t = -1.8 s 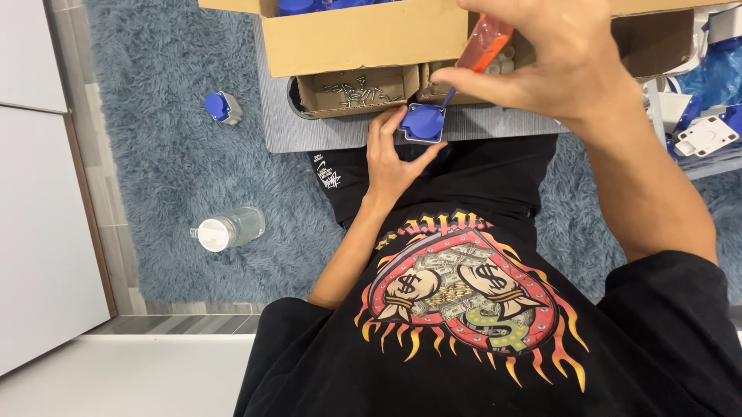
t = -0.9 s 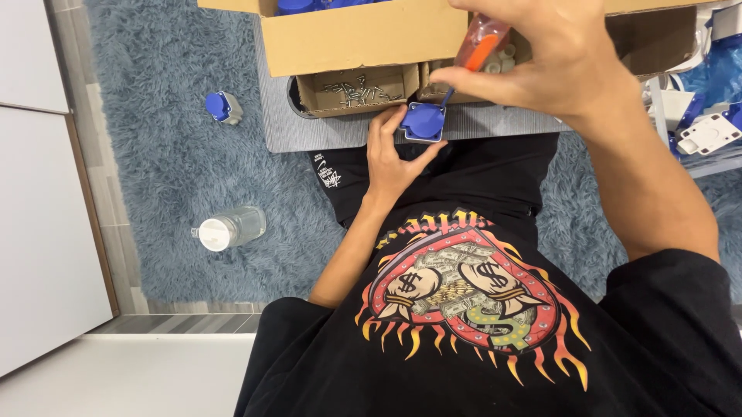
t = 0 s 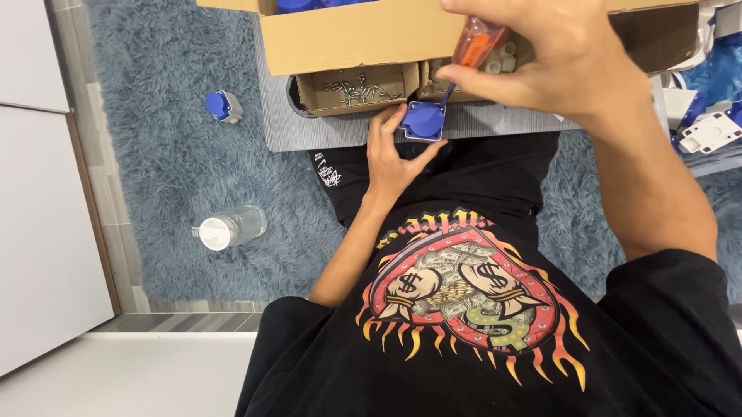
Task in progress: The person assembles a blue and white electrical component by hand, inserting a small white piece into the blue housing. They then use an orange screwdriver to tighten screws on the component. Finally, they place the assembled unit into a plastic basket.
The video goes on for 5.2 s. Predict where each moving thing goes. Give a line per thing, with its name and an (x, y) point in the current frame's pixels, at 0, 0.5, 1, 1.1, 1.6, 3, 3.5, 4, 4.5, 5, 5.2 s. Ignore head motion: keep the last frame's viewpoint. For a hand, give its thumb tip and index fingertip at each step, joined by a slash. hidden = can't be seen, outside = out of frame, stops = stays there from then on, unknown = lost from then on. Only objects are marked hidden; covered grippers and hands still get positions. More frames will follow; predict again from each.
right hand: (444, 69)/(457, 4) (456, 74)/(459, 6) (454, 73)/(454, 7) (444, 69)/(454, 6) (453, 89)/(443, 11) (458, 82)/(448, 20) (473, 78)/(444, 24) (439, 75)/(447, 17) (462, 76)/(449, 15) (444, 81)/(447, 15) (427, 61)/(467, 24)

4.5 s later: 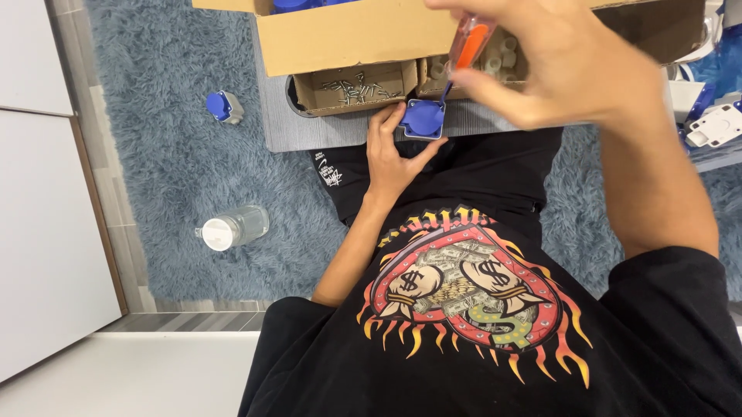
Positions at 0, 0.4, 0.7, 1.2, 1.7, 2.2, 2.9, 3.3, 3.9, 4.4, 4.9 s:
right hand: (460, 71)/(445, 9) (441, 77)/(443, 9) (424, 57)/(464, 18) (477, 59)/(437, 11) (429, 67)/(447, 11) (429, 75)/(441, 9) (432, 52)/outside (447, 75)/outside (425, 72)/(463, 1) (449, 73)/outside (438, 63)/outside

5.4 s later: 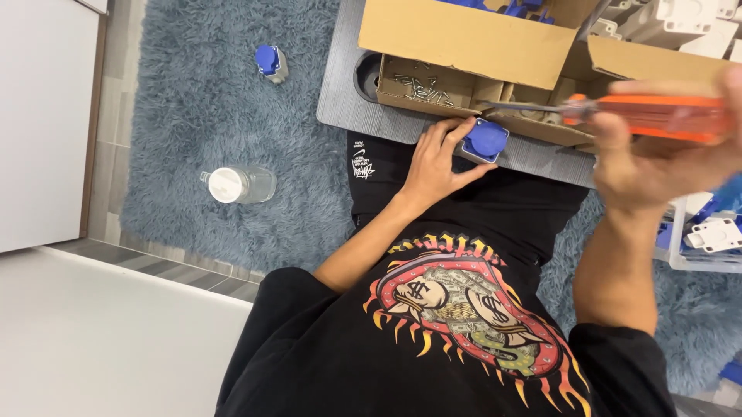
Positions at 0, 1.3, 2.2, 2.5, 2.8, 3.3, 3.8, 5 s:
orange-handled screwdriver: (614, 114) (600, 142) (607, 147) (605, 161) (604, 164) (612, 170) (639, 178) (626, 133)
blue and white electrical socket: (485, 140) (489, 140) (489, 140) (489, 140) (489, 140) (489, 140) (489, 140) (500, 157)
small silver screw: hidden (466, 87) (467, 95) (459, 125) (453, 134) (464, 147) (490, 178) (544, 150)
left hand: (493, 165)/(471, 120) (433, 122)/(433, 104) (447, 125)/(444, 102) (457, 132)/(461, 111) (456, 138)/(464, 130) (460, 150)/(464, 141) (491, 183)/(486, 145) (502, 179)/(496, 143)
right hand: (603, 105)/(703, 84) (622, 150)/(679, 155) (644, 152)/(684, 159) (657, 169)/(703, 167) (660, 174)/(706, 167) (657, 182)/(722, 165) (668, 181)/(738, 166) (614, 137)/(708, 89)

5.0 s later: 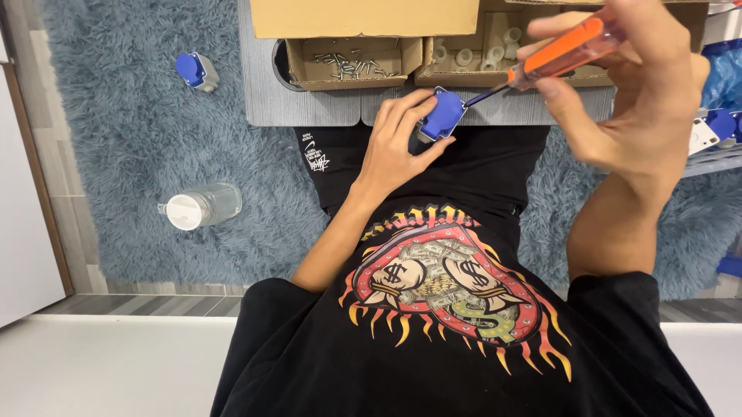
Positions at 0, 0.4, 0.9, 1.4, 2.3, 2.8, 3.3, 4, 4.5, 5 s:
orange-handled screwdriver: (543, 65) (550, 51) (546, 50) (546, 52) (540, 63) (537, 60) stops
right hand: (537, 71)/outside (502, 47)/outside (543, 66)/(573, 22) (490, 47)/(597, 19) (499, 67)/(541, 12) (513, 80)/(549, 1) (496, 66)/(540, 2) (521, 86)/(540, 9) (474, 96)/(540, 2) (490, 71)/(531, 8)

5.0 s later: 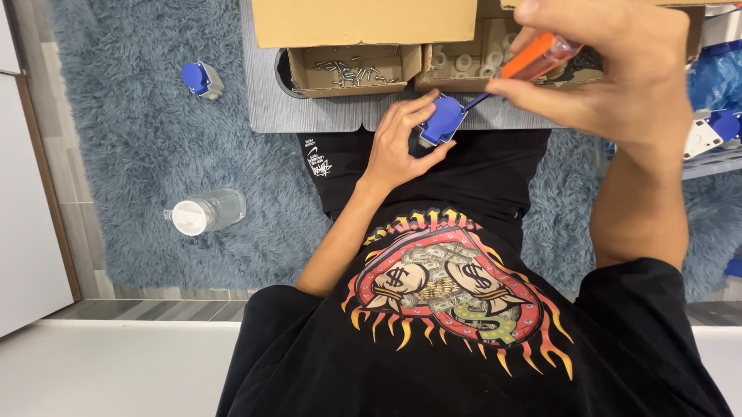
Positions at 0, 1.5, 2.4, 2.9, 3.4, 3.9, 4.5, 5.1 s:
right hand: (485, 75)/(523, 14) (513, 79)/(524, 7) (527, 83)/(519, 27) (466, 77)/(529, 28) (515, 88)/(524, 26) (458, 90)/(530, 2) (479, 80)/(527, 34) (519, 94)/(525, 30)

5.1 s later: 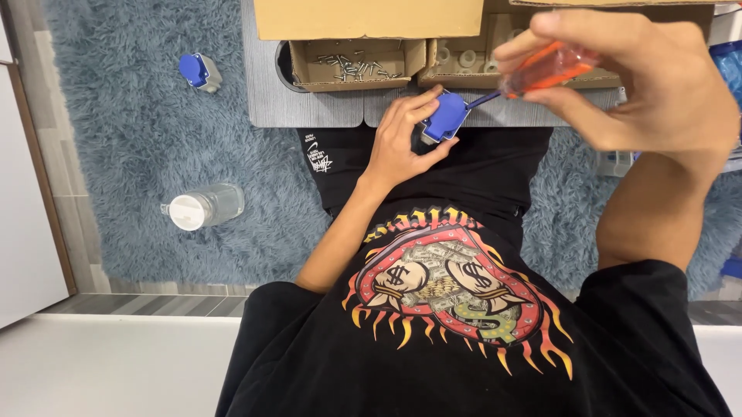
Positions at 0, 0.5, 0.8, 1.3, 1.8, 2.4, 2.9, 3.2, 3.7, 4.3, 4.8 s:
orange-handled screwdriver: (534, 73) (536, 70) (577, 62) (440, 49) (506, 51) (545, 108) (566, 107) (565, 105) (582, 91) (584, 68) (544, 69)
blue and white electrical socket: (445, 117) (445, 117) (445, 116) (438, 103) stops
small silver screw: hidden hidden hidden hidden (380, 48) (388, 107) (391, 109) (390, 114) (408, 122) (467, 112) (460, 114)
left hand: (458, 137)/(437, 105) (456, 134)/(438, 105) (459, 132)/(439, 102) (463, 123)/(429, 92) (404, 122)/(383, 98) (393, 112)/(394, 98) (390, 117)/(385, 110) (388, 121)/(385, 113) (407, 129)/(402, 124) (453, 132)/(428, 87) (451, 127)/(426, 89)
right hand: (529, 88)/(538, 20) (508, 45)/(568, 7) (603, 43)/(621, 21) (426, 59)/(449, 33) (505, 46)/(568, 29) (589, 118)/(668, 85) (629, 114)/(694, 79) (627, 106)/(685, 73) (611, 89)/(729, 40) (578, 60)/(699, 2) (532, 84)/(618, 4)

